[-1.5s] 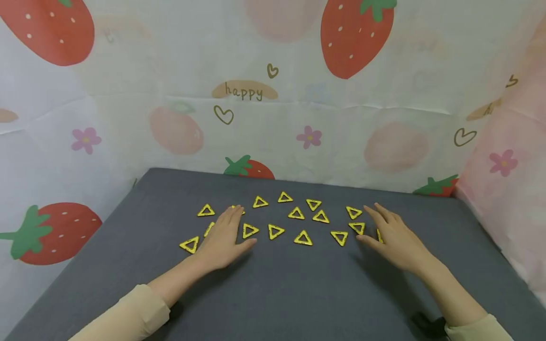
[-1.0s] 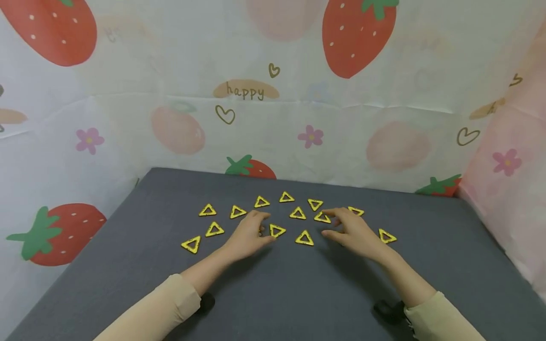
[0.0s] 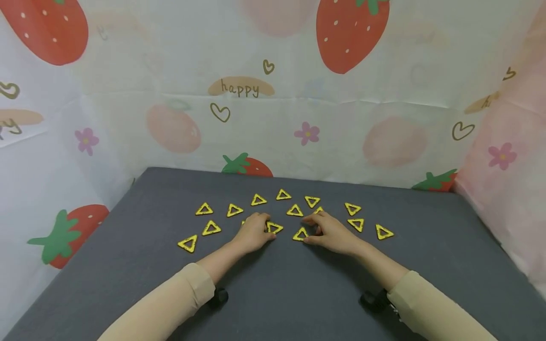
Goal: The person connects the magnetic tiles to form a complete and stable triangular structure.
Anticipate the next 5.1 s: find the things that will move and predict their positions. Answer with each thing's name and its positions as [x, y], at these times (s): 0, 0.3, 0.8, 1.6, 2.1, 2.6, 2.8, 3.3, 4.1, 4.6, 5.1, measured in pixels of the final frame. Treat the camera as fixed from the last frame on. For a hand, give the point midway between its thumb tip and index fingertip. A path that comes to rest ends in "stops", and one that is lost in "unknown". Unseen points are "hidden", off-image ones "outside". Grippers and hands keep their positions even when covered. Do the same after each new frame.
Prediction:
yellow and red triangular magnetic tile: [274, 227] [274, 227] [274, 229] [273, 232] [277, 239] [291, 260] [293, 264] stops
left hand: [271, 222] [271, 223] [271, 224] [271, 223] [275, 228] [286, 249] [287, 254] [288, 252] [289, 256] stops

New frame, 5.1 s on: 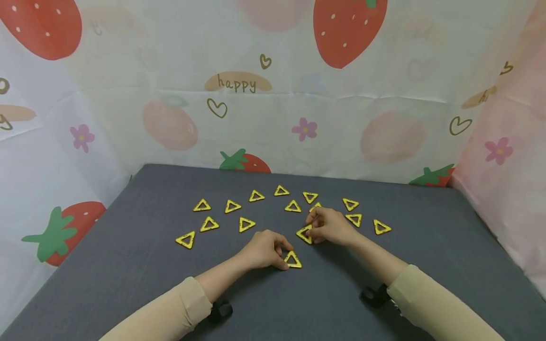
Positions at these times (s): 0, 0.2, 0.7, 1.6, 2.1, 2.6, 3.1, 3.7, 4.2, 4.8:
yellow and red triangular magnetic tile: [305, 234] [305, 239] [304, 250] [302, 254] stops
left hand: [287, 253] [287, 252] [287, 253] [287, 253] [286, 253] [286, 253] [286, 250] [256, 215] [243, 216] [244, 218]
right hand: [301, 225] [300, 231] [299, 242] [295, 246] [293, 249] stops

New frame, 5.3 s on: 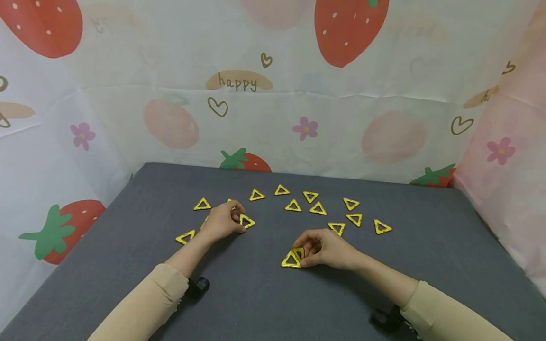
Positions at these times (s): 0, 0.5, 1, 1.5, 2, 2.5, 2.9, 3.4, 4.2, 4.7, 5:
yellow and red triangular magnetic tile: [246, 222] [250, 225] [260, 230] [275, 241] [280, 247] [285, 251] [286, 253] [289, 255] stops
left hand: [244, 218] [247, 216] [257, 224] [270, 236] [275, 243] [280, 247] [281, 249] [284, 252] stops

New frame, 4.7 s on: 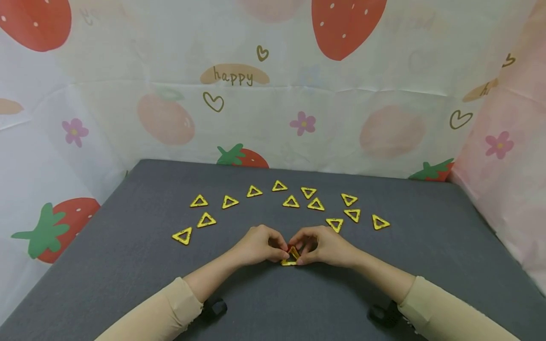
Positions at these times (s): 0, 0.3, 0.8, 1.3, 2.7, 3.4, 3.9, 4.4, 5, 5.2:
yellow and red triangular magnetic tile: [183, 236] [183, 236] [183, 236] [183, 236] [183, 236] [182, 235] [181, 238] [200, 237] [219, 235] [227, 236]
left hand: [284, 249] [284, 250] [284, 250] [269, 238] [192, 228] [193, 230] [189, 227] [202, 228] [219, 229] [226, 230]

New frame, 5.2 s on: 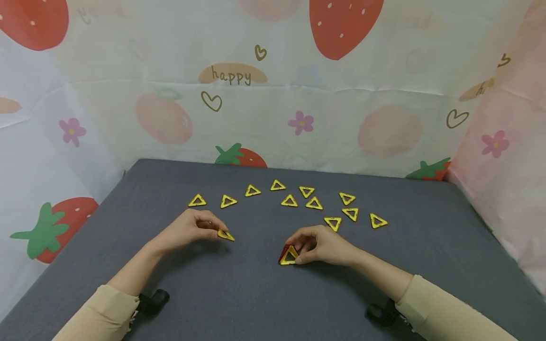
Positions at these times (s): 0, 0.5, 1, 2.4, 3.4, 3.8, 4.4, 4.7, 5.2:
yellow and red triangular magnetic tile: [289, 260] [289, 260] [289, 260] [289, 260] [290, 258] [292, 254] [320, 239] [348, 239] [381, 245]
yellow and red triangular magnetic tile: [293, 253] [294, 253] [293, 253] [294, 253] [294, 252] [296, 248] [325, 234] [353, 233] [385, 240]
yellow and red triangular magnetic tile: [285, 253] [285, 253] [285, 253] [285, 253] [287, 250] [289, 246] [318, 233] [346, 232] [377, 240]
yellow and red triangular magnetic tile: [225, 235] [257, 245] [281, 255] [289, 257] [290, 254] [292, 250] [322, 236] [352, 235] [383, 242]
left hand: [225, 229] [253, 238] [275, 251] [281, 252] [283, 249] [284, 245] [311, 231] [337, 231] [363, 238]
right hand: [286, 247] [286, 247] [286, 247] [287, 247] [287, 246] [288, 241] [315, 229] [340, 229] [369, 234]

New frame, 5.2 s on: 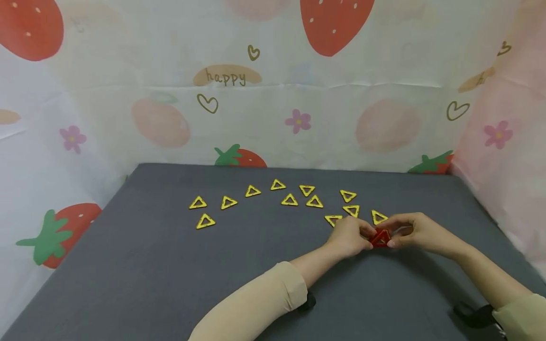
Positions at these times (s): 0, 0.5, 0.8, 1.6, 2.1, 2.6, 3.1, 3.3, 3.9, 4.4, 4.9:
yellow and red triangular magnetic tile: [381, 242] [385, 252] stops
yellow and red triangular magnetic tile: [386, 237] [390, 246] stops
yellow and red triangular magnetic tile: [381, 240] [385, 249] [387, 250] [384, 251] stops
left hand: [364, 235] [367, 243] [367, 243] [355, 239] [327, 229] [292, 215] [267, 207] [258, 205] [227, 195] [208, 207] [208, 211]
right hand: [370, 231] [378, 237] [378, 239] [376, 241] [374, 238] [371, 226] [351, 211] [338, 210] [301, 210] [279, 204] [285, 189]

